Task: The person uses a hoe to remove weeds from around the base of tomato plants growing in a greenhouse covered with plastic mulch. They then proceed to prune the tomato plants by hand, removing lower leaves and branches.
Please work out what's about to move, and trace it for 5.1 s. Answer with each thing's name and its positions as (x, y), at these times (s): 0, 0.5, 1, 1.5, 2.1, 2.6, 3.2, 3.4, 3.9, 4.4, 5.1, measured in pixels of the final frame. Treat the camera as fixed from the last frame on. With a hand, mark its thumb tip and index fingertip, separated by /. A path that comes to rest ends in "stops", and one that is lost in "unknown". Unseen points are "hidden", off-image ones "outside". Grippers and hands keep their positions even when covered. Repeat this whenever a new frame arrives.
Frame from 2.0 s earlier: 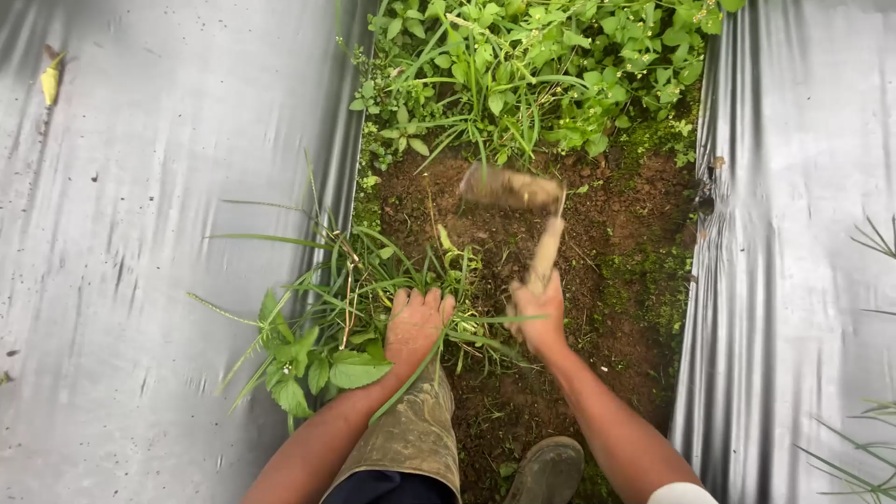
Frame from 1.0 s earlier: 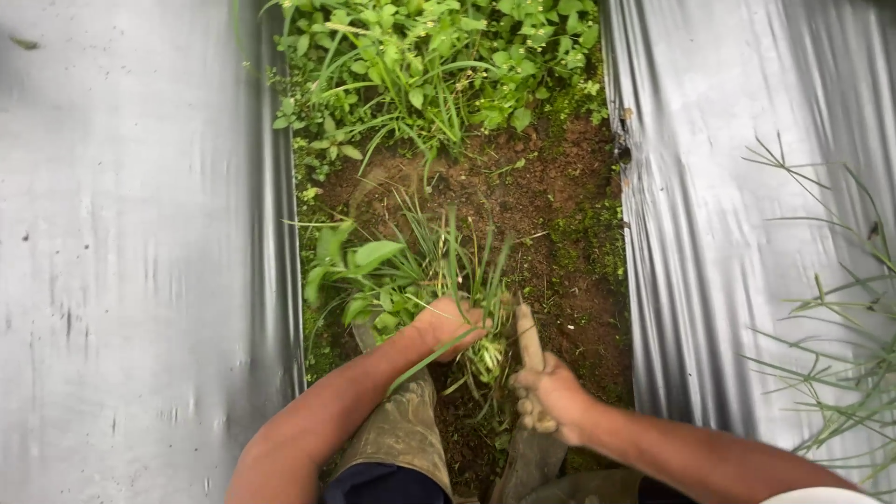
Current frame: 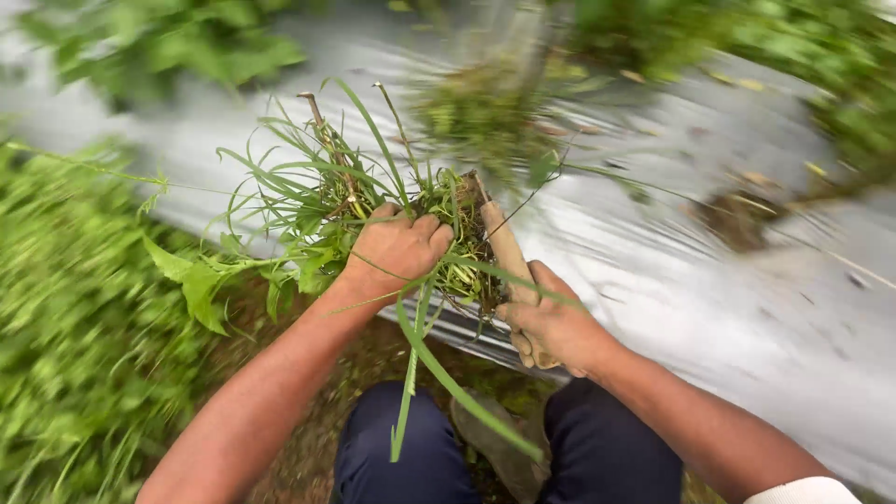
small hoe with wooden handle: (498, 235) (623, 292) outside outside outside outside (728, 273) (683, 191) (601, 131) (574, 100) (504, 81)
bunch of grass and broadleaf weeds: (367, 224) (465, 222) (709, 481) outside outside outside hidden hidden hidden hidden hidden
clump of grassy weeds with roots: (483, 112) (483, 112) (483, 112) (483, 112) (483, 112) (483, 112) (483, 112) (483, 112) (483, 112) (406, 16) (405, 4)
left hand: (434, 239)/(435, 240) (527, 259)/(548, 257) outside/(820, 478) outside outside/(894, 499) (705, 478)/(694, 457) (570, 225)/(557, 206) (485, 179)/(489, 148) (508, 164)/(529, 99) (432, 132)/(430, 115) (400, 64)/(418, 92)
right hand: (503, 313)/(513, 301) (590, 365)/(598, 344) outside outside outside outside (662, 325)/(681, 326) (620, 253)/(632, 243) (525, 182)/(545, 179) (508, 152)/(529, 139) (473, 128)/(482, 125)

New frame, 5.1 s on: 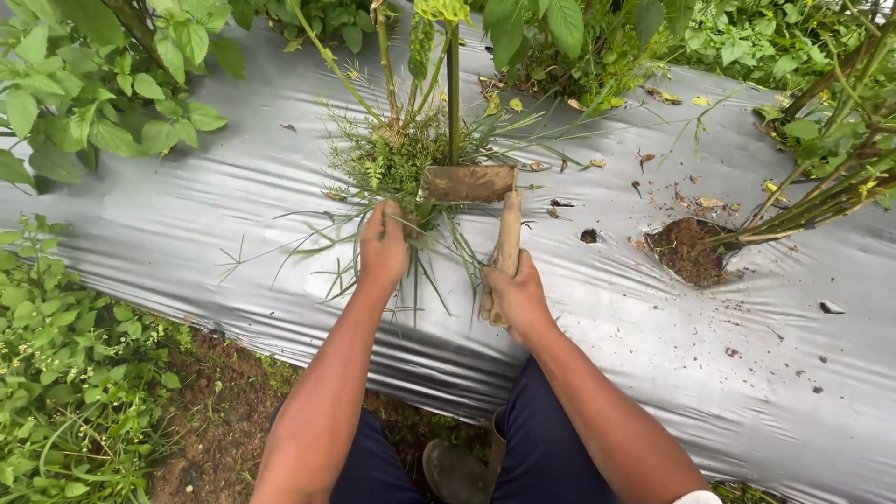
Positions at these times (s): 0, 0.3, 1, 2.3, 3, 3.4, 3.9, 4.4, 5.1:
small hoe with wooden handle: (511, 217) (539, 230) (528, 239) (587, 175) (582, 172) (587, 168) (593, 168) (531, 154) (489, 154)
clump of grassy weeds with roots: (396, 175) (403, 174) (403, 173) (394, 178) (405, 189) (400, 177) (394, 176) (396, 203) (401, 203)
left hand: (390, 202)/(412, 224) (372, 194)/(395, 200) (357, 192)/(386, 210) (437, 162)/(454, 130) (429, 181)/(443, 160) (440, 161)/(440, 151) (411, 141)/(395, 151) (382, 232)/(399, 231) (382, 234)/(403, 236)
right hand: (485, 274)/(492, 264) (504, 284)/(514, 277) (502, 309)/(511, 297) (535, 217)/(546, 217) (533, 224)/(544, 217) (534, 223)/(546, 215) (535, 222)/(550, 215) (500, 205)/(510, 199) (474, 207)/(478, 195)

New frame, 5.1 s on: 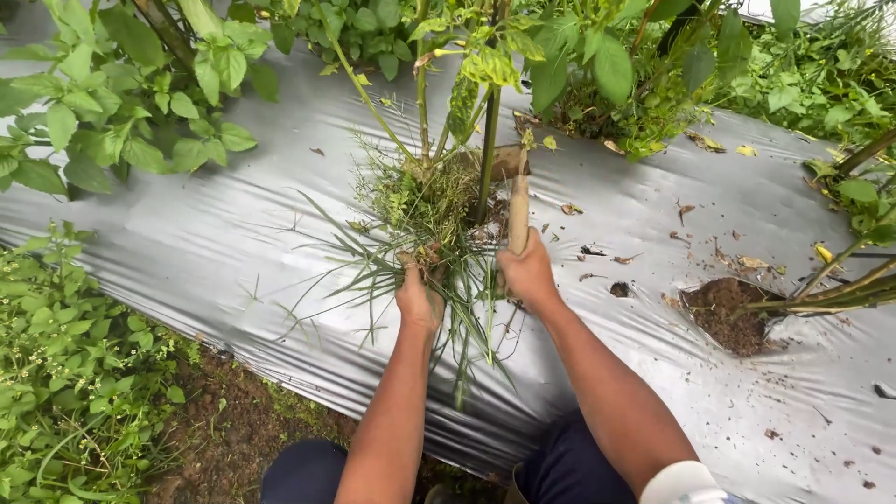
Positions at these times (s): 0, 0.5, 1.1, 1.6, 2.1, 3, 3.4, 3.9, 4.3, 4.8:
small hoe with wooden handle: (519, 199) (530, 195) (600, 167) (590, 160) (599, 168) (521, 197) (556, 186) (552, 188) (562, 183) (614, 193)
clump of grassy weeds with roots: (423, 231) (427, 233) (428, 231) (428, 234) (431, 238) (429, 242) (392, 237) (393, 238) (405, 241) (392, 242)
left hand: (402, 264)/(423, 267) (406, 257)/(426, 261) (410, 262)/(427, 263) (415, 257)/(429, 261) (410, 256)/(430, 262) (400, 260)/(417, 270) (329, 217)/(337, 239) (304, 236)/(332, 254) (371, 266)/(329, 292) (479, 280)/(447, 208)
right hand: (500, 252)/(505, 239) (509, 246)/(518, 229) (535, 218)/(550, 208) (535, 215)/(552, 206) (534, 220)/(559, 211) (504, 250)/(509, 239) (518, 243)/(527, 234) (518, 243)/(526, 234) (528, 240)/(538, 232) (558, 243)/(572, 239)

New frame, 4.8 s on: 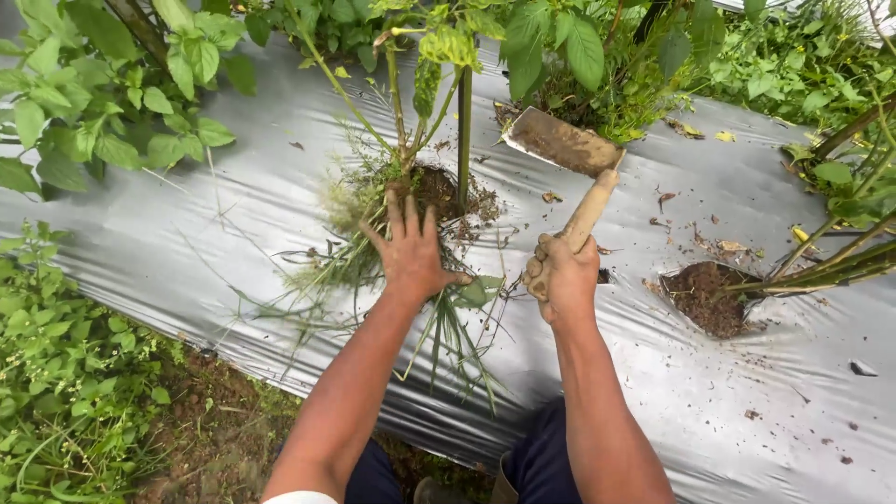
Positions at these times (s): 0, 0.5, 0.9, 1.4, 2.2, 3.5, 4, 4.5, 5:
small hoe with wooden handle: (599, 190) (575, 189) (583, 189) (557, 188) (576, 192) (467, 236) (479, 220) stops
clump of grassy weeds with roots: (375, 245) (365, 247) (363, 245) (368, 257) (320, 252) (315, 259) (301, 255) (305, 252) (296, 275)
left hand: (465, 282)/(431, 209) (423, 234)/(418, 229) (408, 213)/(401, 215) (435, 272)/(425, 267) (404, 230)/(403, 218) (367, 222)/(370, 210) (400, 219)/(369, 154) (390, 201)/(394, 189) (388, 245)/(400, 231)
right hand: (544, 243)/(559, 239) (523, 243)/(538, 238) (533, 247)/(548, 237) (515, 240)/(525, 232) (523, 253)/(539, 245) (456, 304)/(474, 290) (471, 288)/(490, 275) stops

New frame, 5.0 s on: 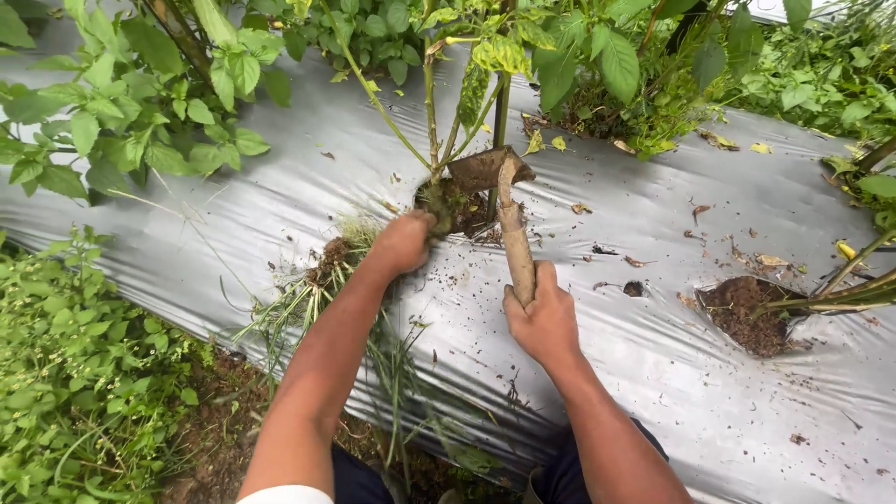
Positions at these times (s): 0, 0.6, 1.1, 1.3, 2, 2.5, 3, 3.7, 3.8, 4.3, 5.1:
small hoe with wooden handle: (511, 224) (537, 224) (561, 220) (564, 220) (593, 223) (579, 232) (577, 231) (555, 228) (554, 226) (562, 232) (494, 246)
clump of grassy weeds with roots: (329, 277) (349, 274) (322, 307) (322, 309) (322, 309) (322, 309) (322, 309) (322, 309) (322, 309) (360, 308) (354, 348)
left hand: (419, 249)/(431, 236) (460, 217)/(457, 203) (428, 277)/(425, 258) (445, 265)/(429, 222) (445, 215)/(445, 212) (447, 242)/(421, 209) (398, 199)/(391, 201) (440, 223)/(433, 215) (437, 209)/(432, 202) (342, 268)/(319, 247) (294, 349)/(259, 384)
right hand: (508, 293)/(527, 278) (525, 289)/(546, 276) (529, 289)/(552, 279) (531, 288)/(551, 281) (543, 283)/(566, 280) (535, 294)/(557, 287) (537, 294)/(557, 285) (526, 296)/(546, 284) (525, 296)/(545, 284) (521, 303)/(549, 293) (476, 317)/(486, 306)

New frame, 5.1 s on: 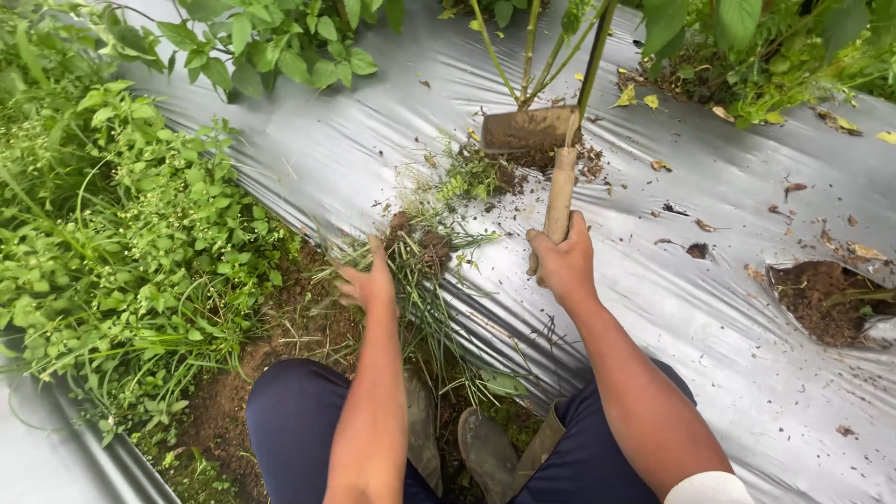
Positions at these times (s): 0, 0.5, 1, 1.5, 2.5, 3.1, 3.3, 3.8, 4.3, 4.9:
small hoe with wooden handle: (563, 171) (537, 203) (498, 271) (678, 338) outside (888, 492) (758, 318) (673, 212) (758, 234) (724, 228)
clump of grassy weeds with roots: (420, 241) (424, 237) (423, 264) (556, 241) outside hidden hidden hidden hidden hidden
left hand: (371, 233)/(335, 263) (409, 242)/(379, 276) (440, 250)/(403, 289) (590, 278)/(510, 262) outside (654, 356)/(658, 293) (589, 363)/(613, 305) (408, 228)/(370, 234) (621, 270)/(633, 231) (386, 186)/(347, 184)
right hand: (532, 234)/(543, 228) (513, 259)/(521, 252) (480, 330)/(486, 316) (593, 408)/(611, 402) outside outside (651, 361)/(669, 369) (606, 272)/(623, 264) (666, 281)/(684, 277) (645, 284)/(663, 278)

